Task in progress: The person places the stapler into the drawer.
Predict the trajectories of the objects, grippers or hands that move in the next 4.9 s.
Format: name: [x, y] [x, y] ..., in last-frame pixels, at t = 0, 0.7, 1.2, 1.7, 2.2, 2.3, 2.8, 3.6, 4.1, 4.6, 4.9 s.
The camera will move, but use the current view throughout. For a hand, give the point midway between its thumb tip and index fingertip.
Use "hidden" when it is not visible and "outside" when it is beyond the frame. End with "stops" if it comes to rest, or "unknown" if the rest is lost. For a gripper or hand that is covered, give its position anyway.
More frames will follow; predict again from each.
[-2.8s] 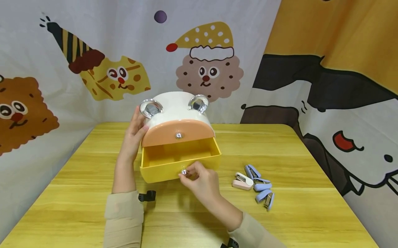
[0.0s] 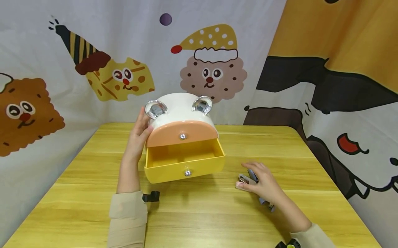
pink mini stapler: [246, 182] [246, 183] [246, 182] [247, 181] [247, 177] [247, 176] [242, 165] [221, 144] [210, 145] [203, 152] [197, 156]
right hand: [242, 175] [243, 182] [242, 182] [243, 180] [244, 176] [244, 174] [240, 164] [219, 142] [207, 142] [206, 146] [212, 145]

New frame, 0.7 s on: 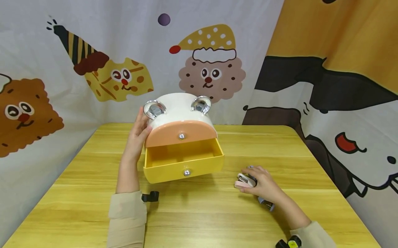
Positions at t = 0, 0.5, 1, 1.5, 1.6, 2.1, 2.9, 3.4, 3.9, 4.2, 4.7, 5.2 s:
pink mini stapler: [245, 182] [245, 181] [246, 180] [246, 176] [245, 175] [240, 164] [219, 143] [209, 144] [202, 151] [196, 156] stops
right hand: [242, 181] [241, 181] [242, 180] [243, 175] [242, 173] [239, 163] [217, 142] [206, 142] [204, 146] [210, 144] [227, 145] [240, 154]

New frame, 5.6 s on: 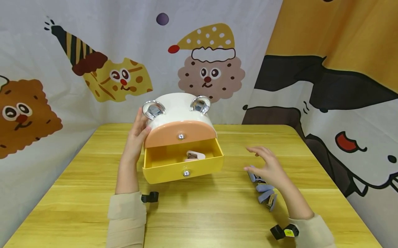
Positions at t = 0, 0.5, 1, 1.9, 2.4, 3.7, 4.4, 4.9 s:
blue mini stapler: [254, 176] [254, 176] [254, 176] [255, 173] [255, 169] [233, 153] [208, 145] [209, 146]
right hand: [247, 159] [250, 164] [252, 169] [251, 172] [250, 167] [228, 152] [203, 144] [203, 146]

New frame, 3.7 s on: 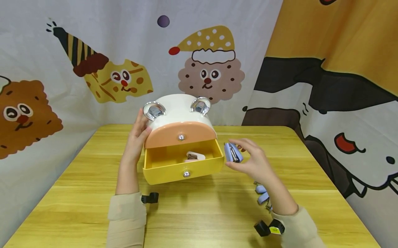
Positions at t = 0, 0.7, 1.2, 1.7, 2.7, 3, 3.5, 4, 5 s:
blue mini stapler: [233, 153] [208, 145] [209, 147] [207, 156] stops
right hand: [228, 152] [203, 145] [204, 146] [207, 147] [233, 154] [241, 158] [251, 168] [256, 175] [259, 184]

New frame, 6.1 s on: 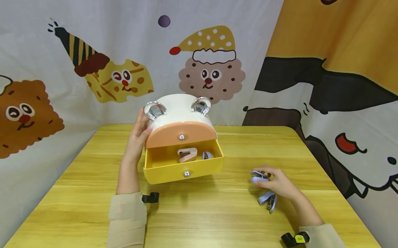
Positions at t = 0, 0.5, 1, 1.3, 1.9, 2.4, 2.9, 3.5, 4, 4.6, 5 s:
blue mini stapler: [261, 177] [254, 167] [243, 158] [233, 154] [208, 149] [189, 150] [175, 154] [161, 162] stops
right hand: [255, 177] [249, 167] [238, 158] [228, 154] [200, 149] [181, 151] [166, 154] [161, 155] [169, 154] [185, 163] [187, 171]

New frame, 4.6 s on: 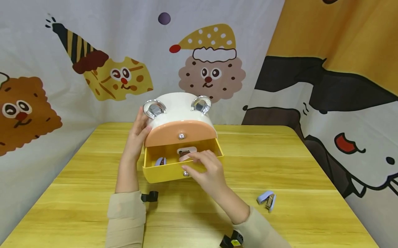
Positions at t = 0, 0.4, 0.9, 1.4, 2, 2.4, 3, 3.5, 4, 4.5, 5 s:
yellow drawer: [183, 167] [183, 167] [183, 167] [184, 168] [182, 162] [181, 155] [181, 151] stops
right hand: [185, 163] [187, 170] [185, 175] [185, 177] [183, 169] [182, 159] [182, 155] [186, 162] [184, 167] stops

